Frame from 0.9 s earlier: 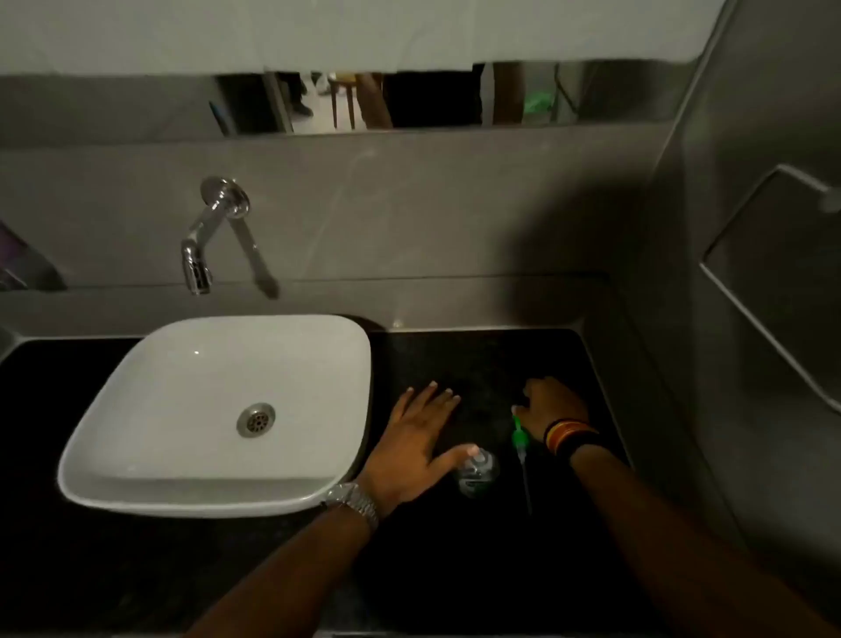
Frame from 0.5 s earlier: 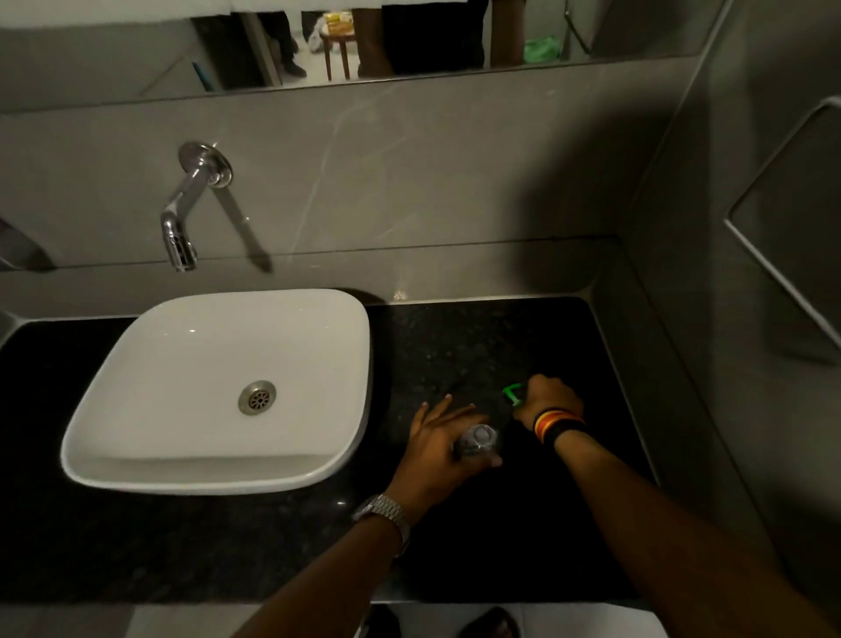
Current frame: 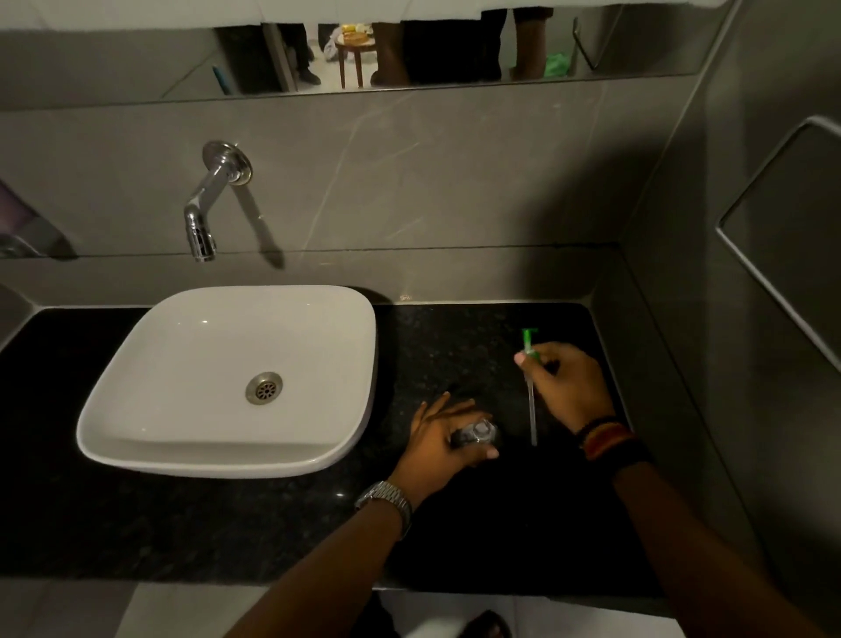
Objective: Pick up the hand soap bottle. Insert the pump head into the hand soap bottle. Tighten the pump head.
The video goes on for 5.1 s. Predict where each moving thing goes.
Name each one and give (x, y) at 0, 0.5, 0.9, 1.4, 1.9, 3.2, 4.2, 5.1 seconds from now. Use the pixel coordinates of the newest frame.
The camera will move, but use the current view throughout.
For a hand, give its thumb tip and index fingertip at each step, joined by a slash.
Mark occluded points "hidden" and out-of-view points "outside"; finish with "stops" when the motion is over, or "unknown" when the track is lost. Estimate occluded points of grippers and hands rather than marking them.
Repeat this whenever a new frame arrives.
green pump head with tube: (530, 353) (511, 381) (487, 410) (486, 421) (484, 427) (487, 423) (480, 420) (479, 425)
right hand: (520, 357)/(525, 358) (503, 397)/(503, 381) (482, 428)/(483, 411) (464, 440)/(490, 416) (473, 441)/(485, 408) (473, 437)/(485, 408) (474, 436)/(488, 424) (493, 419)/(470, 409)

